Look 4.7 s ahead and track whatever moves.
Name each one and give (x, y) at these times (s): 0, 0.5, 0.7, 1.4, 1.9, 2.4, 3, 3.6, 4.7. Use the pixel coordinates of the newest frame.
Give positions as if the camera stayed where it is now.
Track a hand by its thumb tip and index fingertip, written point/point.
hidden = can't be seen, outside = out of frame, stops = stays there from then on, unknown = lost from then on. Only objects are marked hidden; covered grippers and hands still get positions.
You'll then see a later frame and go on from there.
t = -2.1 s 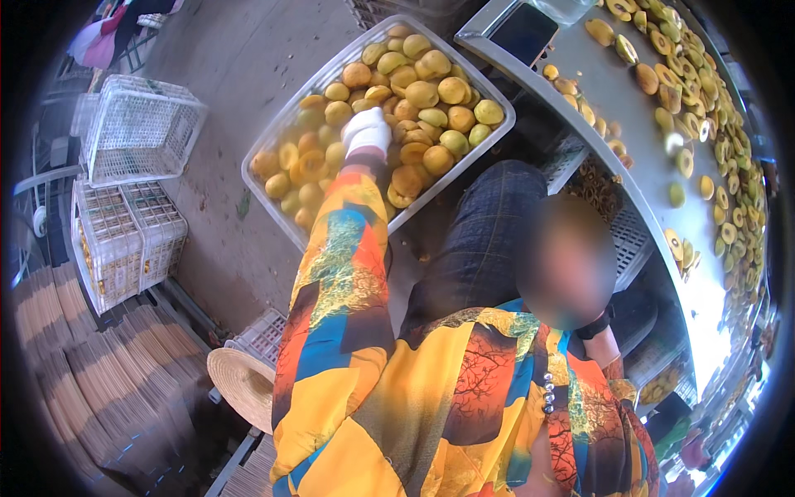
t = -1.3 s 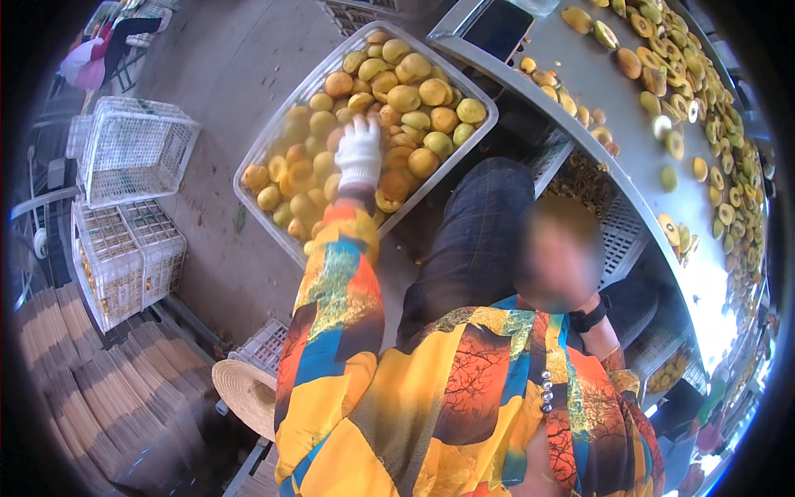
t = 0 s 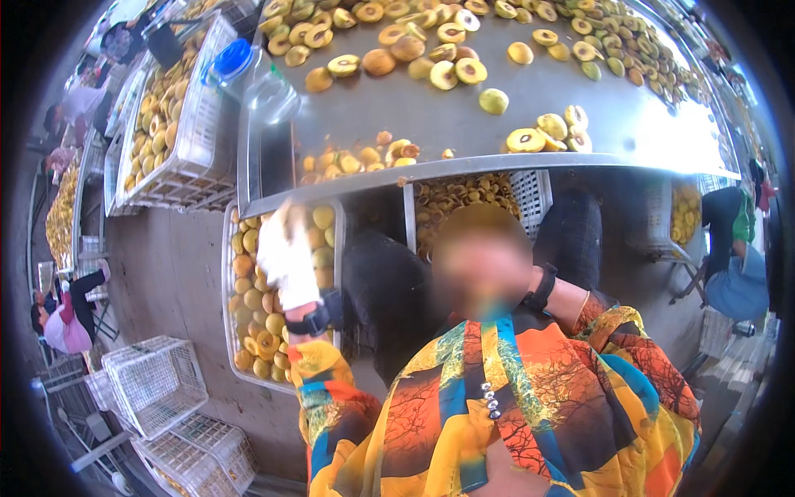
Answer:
yellow-green peach half: (493, 101) (495, 110) (496, 113) (444, 202) (444, 211) (449, 211) hidden hidden hidden
wooden-handled pitting tool: hidden (541, 235) (550, 217) (465, 209) (460, 219) (465, 247) (479, 237) (463, 232) (449, 235)
left hand: (304, 211)/(292, 203) (496, 103)/(501, 101) (496, 96)/(500, 96) (418, 170)/(446, 173) (426, 183)/(446, 183) (417, 182)/(448, 192) (283, 277)/(276, 268) (283, 283)/(282, 270) (276, 275)/(279, 269)
right hand: (459, 277)/(458, 260) (528, 255)/(536, 230) (545, 230)/(549, 214) (472, 230)/(486, 227) (467, 236)/(475, 241) (469, 230)/(469, 265) (476, 226)/(482, 249) (463, 231)/(473, 251) (453, 243)/(462, 248)

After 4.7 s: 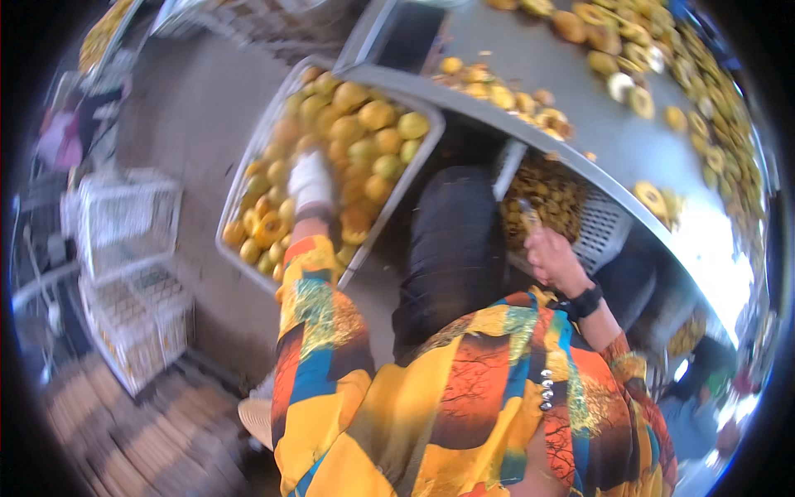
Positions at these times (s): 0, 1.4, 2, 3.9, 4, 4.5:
wooden-handled pitting tool: (532, 222) (635, 164) stops
clear plastic tub of peach halves: (330, 171) (330, 171) (324, 184) (376, 154) stops
left hand: (316, 164)/(321, 158) (385, 291)/(380, 283) (230, 231)/(222, 232) (567, 122)/(567, 73) (560, 112)/(555, 75) (558, 102)/(547, 67)
right hand: (534, 233)/(535, 241) (576, 278)/(581, 262) (552, 267)/(551, 248) (676, 213)/(686, 212) stops

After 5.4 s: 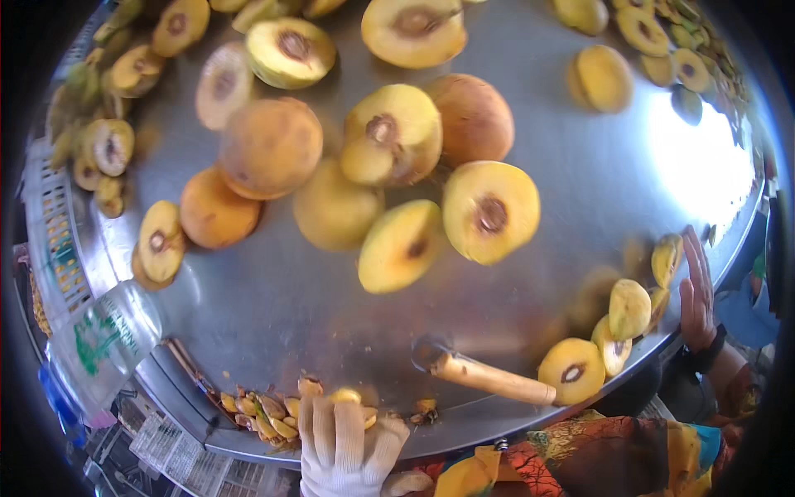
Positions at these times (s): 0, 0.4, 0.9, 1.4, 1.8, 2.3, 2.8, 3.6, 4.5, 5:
folding stool with plaid seat: hidden hidden (487, 428) (487, 428) (487, 428) (487, 428) (486, 429) (594, 392) (654, 292) (654, 292)
left hand: (433, 476)/(389, 414) (409, 419)/(355, 375) (391, 389)/(346, 346) (386, 383)/(350, 346) (393, 379)/(353, 349) (369, 354)/(351, 322) (342, 357)/(341, 318) (338, 358)/(344, 325) (385, 373)/(343, 344) (405, 364)/(359, 341)
right hand: (686, 279)/(689, 237) (675, 277)/(678, 242) (660, 262)/(667, 228) (660, 256)/(664, 225) (661, 243)/(665, 215) (679, 275)/(697, 249) (511, 419)/(507, 392) (607, 381)/(606, 375) (670, 281)/(698, 246) (653, 231)/(656, 206)

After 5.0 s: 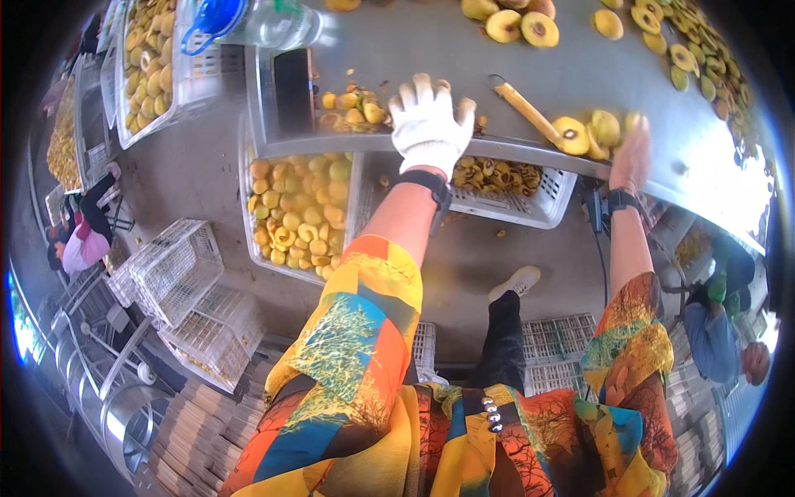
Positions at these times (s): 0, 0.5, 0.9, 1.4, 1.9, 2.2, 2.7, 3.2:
left hand: (471, 102)/(447, 83) (478, 113)/(450, 85) (318, 386)/(308, 387) (354, 409)/(352, 406) (352, 391)/(348, 386) (317, 376)/(315, 373) (307, 376)/(302, 363) (290, 388)/(287, 377)
right hand: (637, 133)/(645, 131) (641, 128)/(655, 126) (566, 349)/(567, 344) (544, 418)/(546, 413) (531, 418)/(533, 413) (518, 422)/(520, 417) (528, 399)/(531, 394) (514, 370)/(520, 363)

